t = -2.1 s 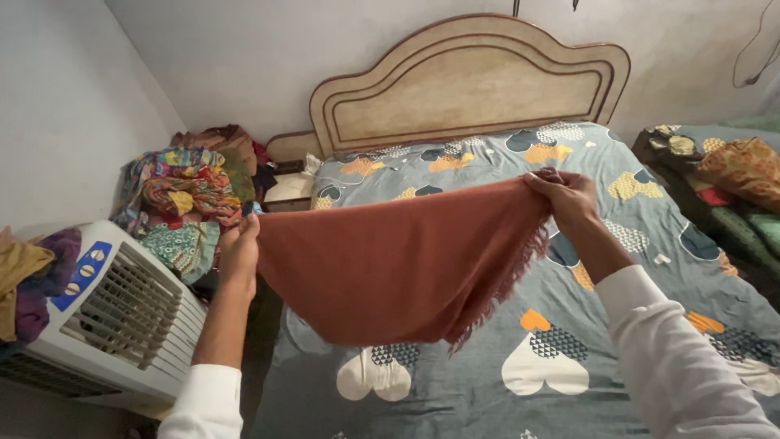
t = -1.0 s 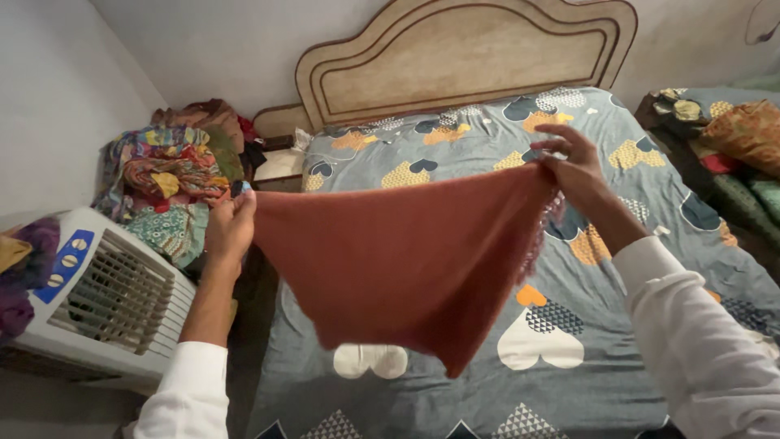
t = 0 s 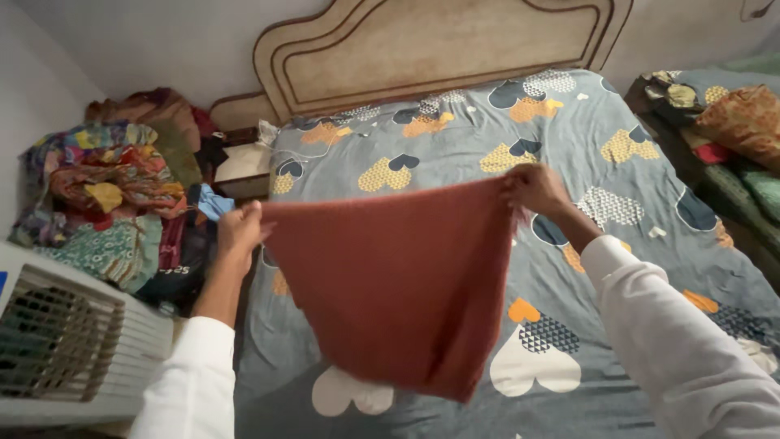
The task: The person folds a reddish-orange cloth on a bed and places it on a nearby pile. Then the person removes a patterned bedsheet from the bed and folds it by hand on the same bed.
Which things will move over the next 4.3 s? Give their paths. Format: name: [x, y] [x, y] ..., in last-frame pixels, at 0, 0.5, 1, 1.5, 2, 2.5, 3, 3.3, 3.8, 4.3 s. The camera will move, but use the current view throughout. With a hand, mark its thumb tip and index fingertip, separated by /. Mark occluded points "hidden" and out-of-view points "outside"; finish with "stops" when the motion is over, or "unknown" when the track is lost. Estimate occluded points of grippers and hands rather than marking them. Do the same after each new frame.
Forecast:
reddish-orange fringed cloth: [392, 283] [404, 190] [406, 360] [406, 390] [386, 336] [389, 326] [389, 327] [383, 326] [354, 426] outside
left hand: [258, 203]/[268, 210] [229, 222]/[240, 214] [321, 428]/[318, 428] outside [286, 336]/[280, 336] [317, 371]/[310, 381] [317, 369]/[306, 385] [297, 375]/[291, 373] outside outside
right hand: [504, 194]/[508, 182] [567, 179]/[561, 165] [543, 412]/[539, 403] outside [481, 293]/[481, 282] [462, 338]/[467, 339] [468, 337]/[477, 347] [472, 334]/[474, 332] [451, 341]/[446, 309] [382, 395]/[374, 354]

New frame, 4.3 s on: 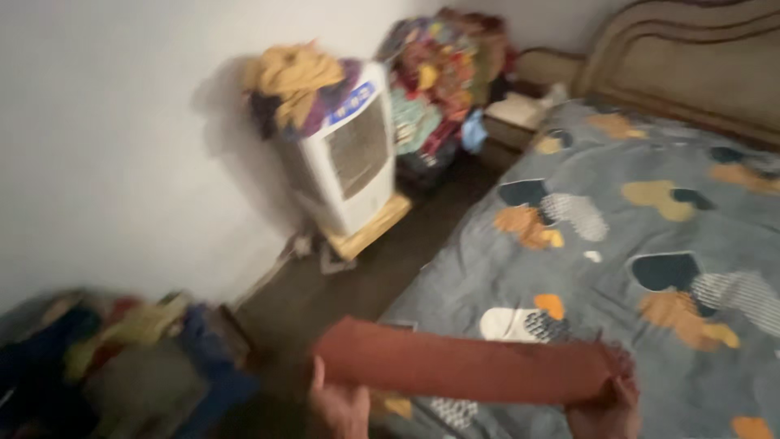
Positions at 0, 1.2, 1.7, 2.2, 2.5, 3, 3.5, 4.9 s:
reddish-orange fringed cloth: [469, 367] [321, 315] [304, 259] [304, 161] [331, 142] [366, 110] [396, 95] [322, 38]
left hand: [314, 359]/[323, 341] [176, 314]/[197, 294] [211, 228]/[233, 218] [284, 144]/[294, 137] [314, 129]/[325, 127] [315, 71]/[346, 81] [374, 64]/[379, 73] [328, 36]/[310, 18]
right hand: [617, 374]/[616, 343] [459, 305]/[464, 281] [392, 232]/[406, 214] [292, 160]/[299, 151] [341, 139]/[339, 134] [405, 139]/[414, 140] [443, 104]/[441, 109] [362, 46]/[362, 38]

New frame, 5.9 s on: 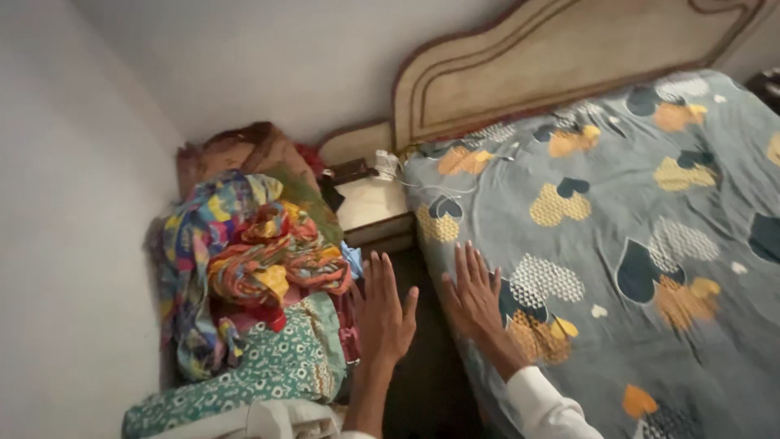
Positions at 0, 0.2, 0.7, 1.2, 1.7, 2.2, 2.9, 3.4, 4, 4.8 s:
grey heart-patterned bedsheet: [646, 274] [646, 274] [646, 274] [646, 274] [646, 274] [530, 165] [539, 172] [576, 179] [625, 199] [632, 236]
white charging cable: [441, 187] [441, 187] [441, 187] [441, 187] [424, 151] [389, 113] [389, 113] [389, 113] hidden hidden
left hand: [416, 288]/[384, 256] [426, 262]/[399, 229] [446, 198]/[437, 171] [438, 185]/[451, 169] [389, 152]/[388, 152] [436, 134]/[439, 125] [455, 138]/[453, 139] [474, 125]/[479, 123] [495, 193]/[513, 169] [511, 143]/[515, 144]
right hand: [446, 278]/[461, 246] [452, 261]/[468, 230] [458, 199]/[470, 178] [452, 173]/[460, 162] [463, 174]/[474, 171] [429, 152]/[436, 141] [440, 155]/[448, 159] [457, 209]/[464, 205] [528, 200]/[532, 199] [526, 333]/[533, 335]

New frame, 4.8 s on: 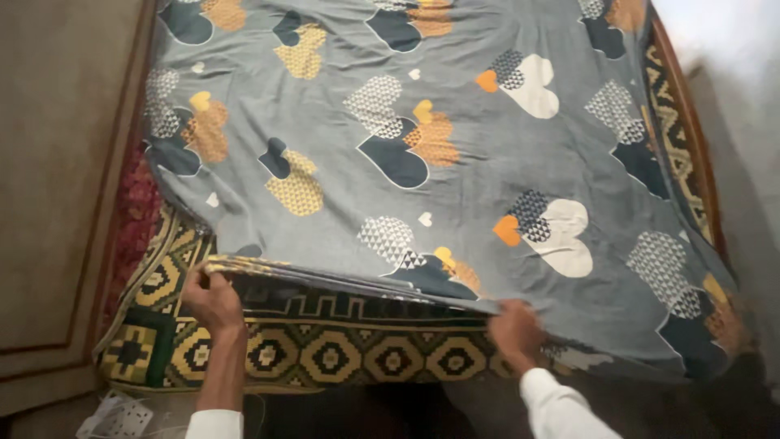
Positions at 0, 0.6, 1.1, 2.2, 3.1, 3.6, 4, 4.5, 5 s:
grey heart-patterned bedsheet: [414, 159] [507, 133] [583, 90] outside [677, 1] outside outside outside outside
left hand: [215, 271]/[219, 264] [613, 290]/[620, 279] [670, 260]/[660, 254] outside [770, 176]/[747, 188] outside/[776, 64] outside/[777, 46] outside outside
right hand: [502, 317]/[501, 304] [636, 315]/[647, 285] outside outside outside outside outside outside outside

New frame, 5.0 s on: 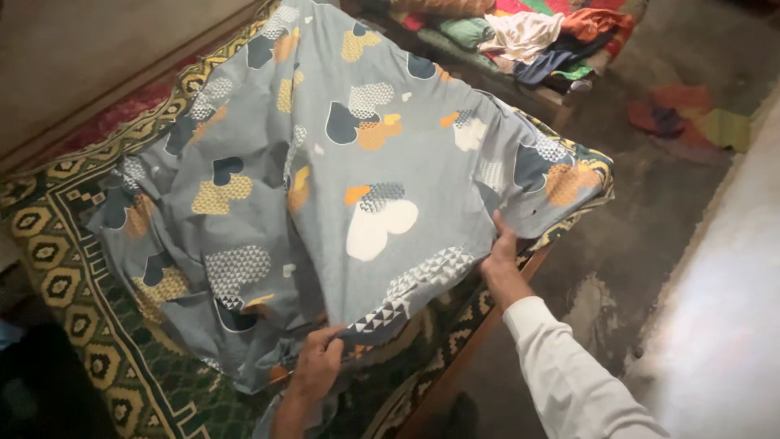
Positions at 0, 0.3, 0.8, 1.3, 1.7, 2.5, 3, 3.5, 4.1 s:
grey heart-patterned bedsheet: [329, 195] [347, 171] [339, 145] [361, 117] [375, 120] [331, 162] [308, 164] [294, 196] [292, 213]
left hand: [336, 344]/[348, 337] [416, 284]/[379, 234] [410, 230]/[408, 224] [455, 191]/[404, 157] [466, 150]/[462, 148] [390, 268]/[390, 263] [390, 271]/[321, 256] [352, 314]/[324, 295] [301, 322]/[288, 324]
right hand: [493, 211]/[473, 211] [428, 204]/[424, 203] [488, 136]/[480, 140] [462, 110]/[460, 111] [484, 121]/[480, 122] [422, 129]/[414, 142] [364, 193]/[356, 191] [361, 228]/[343, 204] [411, 146]/[410, 138]

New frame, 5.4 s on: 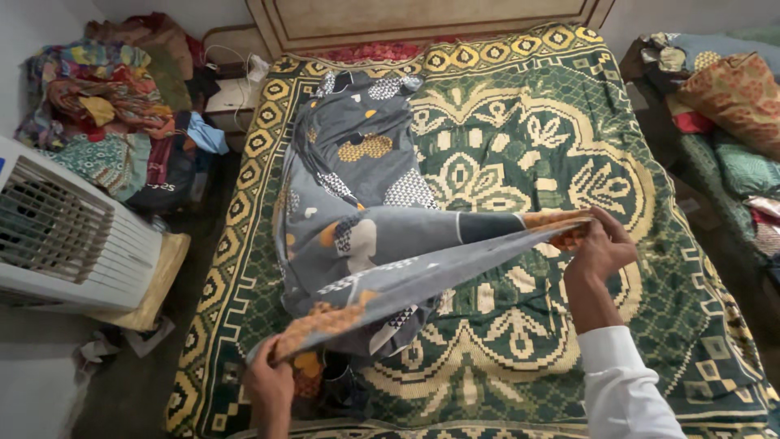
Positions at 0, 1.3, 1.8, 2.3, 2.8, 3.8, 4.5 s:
grey heart-patterned bedsheet: [360, 232] [361, 228] [374, 228] [367, 231] [374, 229] [374, 240] [366, 232]
left hand: [281, 353]/[277, 335] [364, 307]/[362, 291] [291, 304]/[289, 298] [415, 324]/[392, 319] [241, 341]/[239, 332] [358, 307]/[362, 290] [401, 360]/[383, 345]
right hand: [592, 218]/[592, 209] [443, 281]/[438, 276] [513, 264]/[506, 240] [450, 306]/[436, 293] [565, 250]/[558, 235] [528, 261]/[525, 254] [442, 331]/[430, 323]

